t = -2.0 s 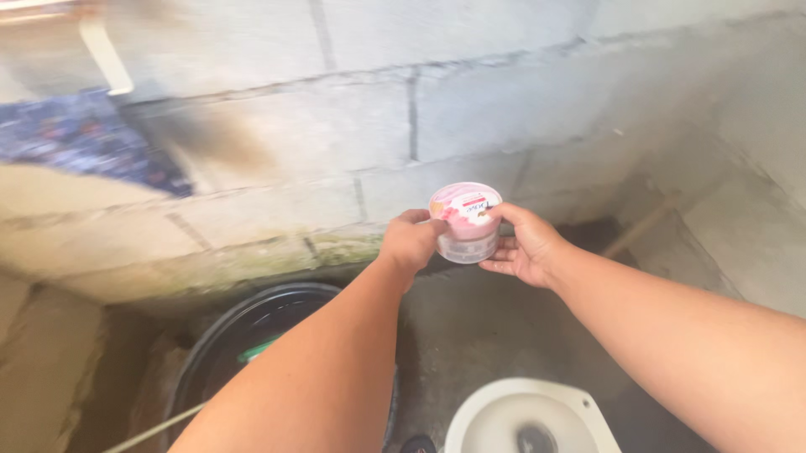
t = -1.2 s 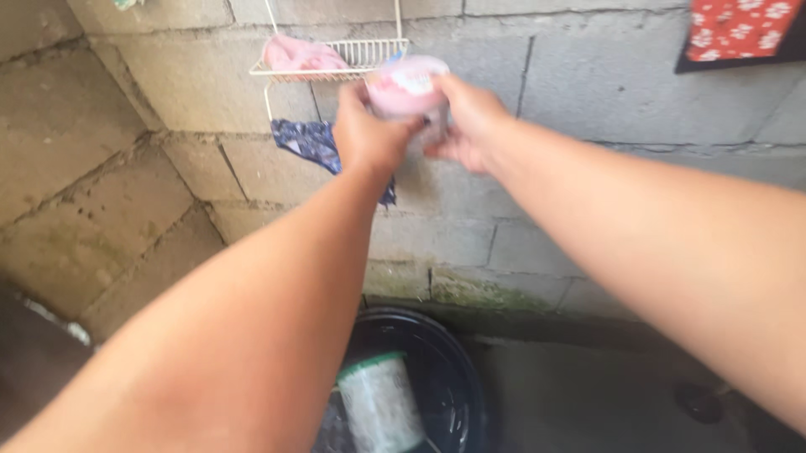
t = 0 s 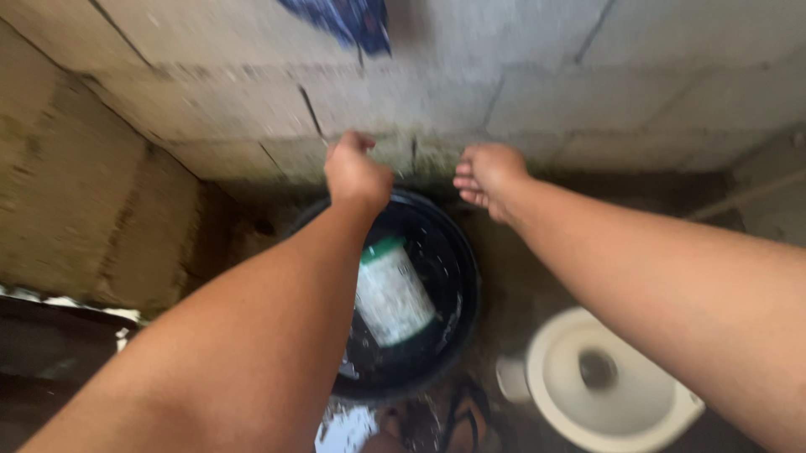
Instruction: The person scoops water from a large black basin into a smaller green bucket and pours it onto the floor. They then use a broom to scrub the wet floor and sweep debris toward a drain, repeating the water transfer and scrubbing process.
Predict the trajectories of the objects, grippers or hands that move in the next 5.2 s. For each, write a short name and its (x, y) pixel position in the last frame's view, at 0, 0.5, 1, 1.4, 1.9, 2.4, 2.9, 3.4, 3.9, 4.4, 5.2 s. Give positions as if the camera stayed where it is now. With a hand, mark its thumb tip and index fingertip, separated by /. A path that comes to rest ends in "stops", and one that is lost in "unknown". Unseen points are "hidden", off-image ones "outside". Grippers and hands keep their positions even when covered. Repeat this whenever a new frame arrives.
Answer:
white bucket with green rim and interior: (392, 292) (392, 292) (403, 294) (394, 323) (379, 321) (379, 313) (464, 372) (413, 339) (510, 276) (683, 370) (390, 289)
left hand: (376, 172)/(368, 145) (338, 296)/(332, 274) (372, 274)/(365, 256) (365, 302)/(361, 305) (376, 326)/(373, 325) (381, 346)/(382, 336) (500, 410)/(504, 394) (468, 353)/(459, 334) (616, 352)/(609, 316) outside (331, 328)/(349, 310)
right hand: (464, 155)/(461, 156) (390, 280)/(395, 267) (392, 237)/(401, 246) (370, 280)/(404, 260) (378, 298)/(386, 298) (419, 340)/(421, 341) (528, 415)/(519, 410) (494, 348)/(500, 348) (600, 337)/(566, 316) outside/(696, 409) (408, 317)/(426, 318)

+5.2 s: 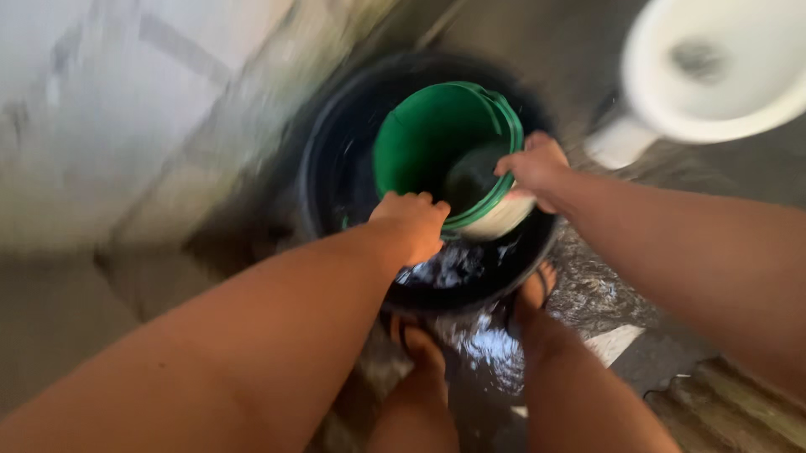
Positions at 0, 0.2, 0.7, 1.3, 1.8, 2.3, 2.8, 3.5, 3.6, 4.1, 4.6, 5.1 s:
white bucket with green rim and interior: (453, 161) (469, 176) (471, 191) (452, 205) (633, 2) outside outside (467, 147) (463, 141) (454, 212) (418, 189) (191, 119)
left hand: (440, 246)/(437, 216) (393, 307)/(390, 285) (406, 295)/(404, 281) (417, 272)/(409, 261) (538, 81)/(522, 82) outside/(522, 7) (546, 1)/(516, 24) (471, 252)/(459, 260) (469, 258)/(458, 266) (445, 259)/(434, 264) (374, 280)/(365, 281) (322, 327)/(316, 326)
right hand: (497, 168)/(512, 154) (475, 216)/(464, 188) (465, 233)/(456, 218) (497, 191)/(512, 193) outside outside outside (481, 189)/(473, 179) (489, 195)/(479, 189) (461, 225)/(461, 215) (360, 150)/(364, 152) (41, 137)/(64, 143)

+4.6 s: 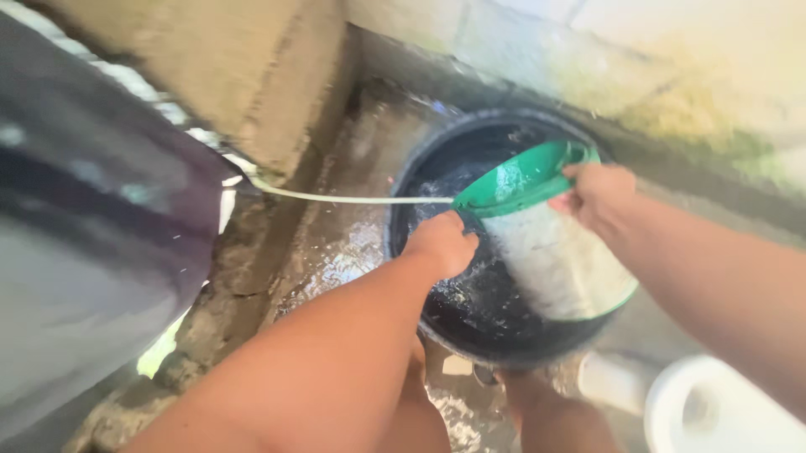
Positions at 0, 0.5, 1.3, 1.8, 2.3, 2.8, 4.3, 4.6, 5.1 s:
white bucket with green rim and interior: (549, 235) (590, 5) (650, 186) (600, 90) (594, 219) (517, 269) outside outside (744, 256)
left hand: (473, 236)/(455, 225) (430, 211)/(411, 201) (447, 255)/(424, 245) (433, 286)/(413, 276) (462, 273)/(450, 272) (435, 291)/(420, 283) (795, 251)/(755, 215) (794, 263)/(749, 232) (635, 307)/(601, 287)
right hand: (568, 168)/(565, 172) outside (697, 91)/(695, 101) (546, 37)/(570, 51) (533, 231)/(546, 223) (470, 277)/(481, 276) outside outside (657, 257)/(678, 255)

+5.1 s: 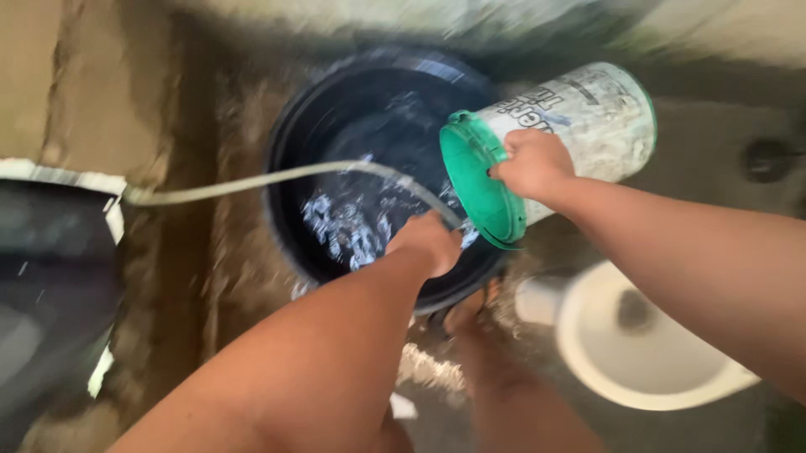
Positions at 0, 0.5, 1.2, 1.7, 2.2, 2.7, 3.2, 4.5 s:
white bucket with green rim and interior: (552, 151) (497, 178) (359, 201) (356, 270) (391, 330) (439, 285) (437, 157) (437, 157)
left hand: (455, 232)/(437, 219) (345, 272)/(332, 268) (312, 257)/(293, 215) (379, 340)/(382, 291) outside (381, 445)/(399, 440) outside outside
right hand: (494, 174)/(516, 166) (411, 236)/(415, 226) (381, 175)/(378, 181) (429, 297)/(417, 299) outside outside outside outside

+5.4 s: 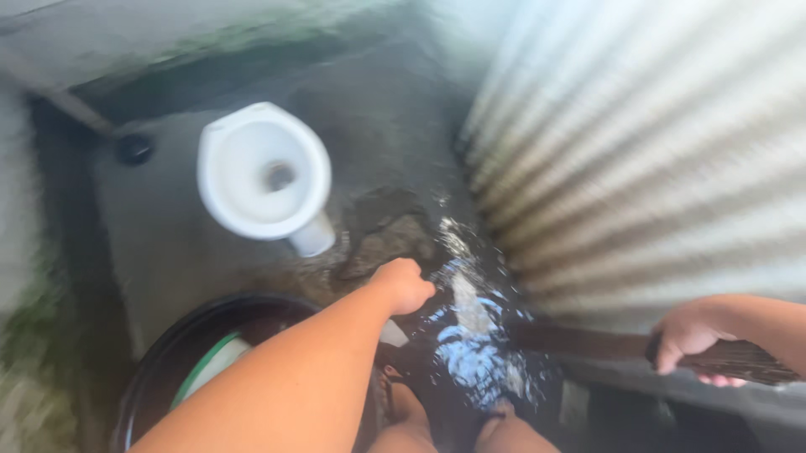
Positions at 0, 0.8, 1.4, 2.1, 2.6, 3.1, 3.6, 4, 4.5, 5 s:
brown stick broom: (636, 347) (240, 30) (121, 142) (94, 168) (142, 82) (57, 138) (68, 101) (83, 93) (65, 121) (112, 85)
black plunger with wooden handle: (66, 101) (66, 101) (66, 101) (66, 101) (84, 80) (55, 80) (21, 80) outside (11, 101) (54, 102)
left hand: (431, 290)/(415, 285) (190, 202)/(166, 224) (30, 204)/(22, 213) outside (43, 44)/(20, 40) outside outside outside outside outside
right hand: (663, 369)/(652, 355) (253, 38)/(271, 45) (128, 143)/(127, 141) (98, 163)/(107, 164) (139, 86)/(149, 93) (60, 131)/(74, 141) (72, 97)/(83, 106) (83, 99)/(91, 106) (71, 122)/(75, 133) (125, 77)/(128, 83)

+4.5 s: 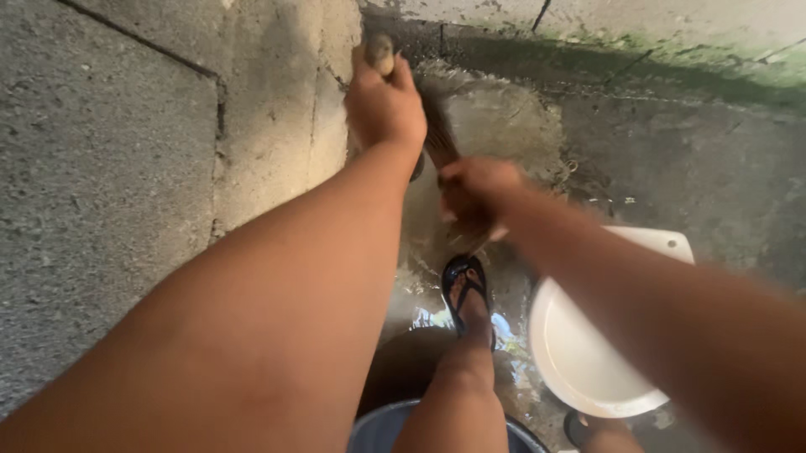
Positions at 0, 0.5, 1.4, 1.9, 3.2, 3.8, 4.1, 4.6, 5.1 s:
brown stick broom: (447, 164) (536, 144) outside outside outside (790, 405) outside outside outside
black plunger with wooden handle: (388, 82) (421, 80) (383, 88) (383, 88) (383, 88) hidden hidden hidden hidden
left hand: (394, 60)/(379, 54) (429, 29)/(410, 19) (673, 179)/(608, 163) outside outside outside outside outside outside
right hand: (455, 172)/(451, 187) (565, 150)/(558, 153) outside outside outside outside/(781, 415) outside outside outside

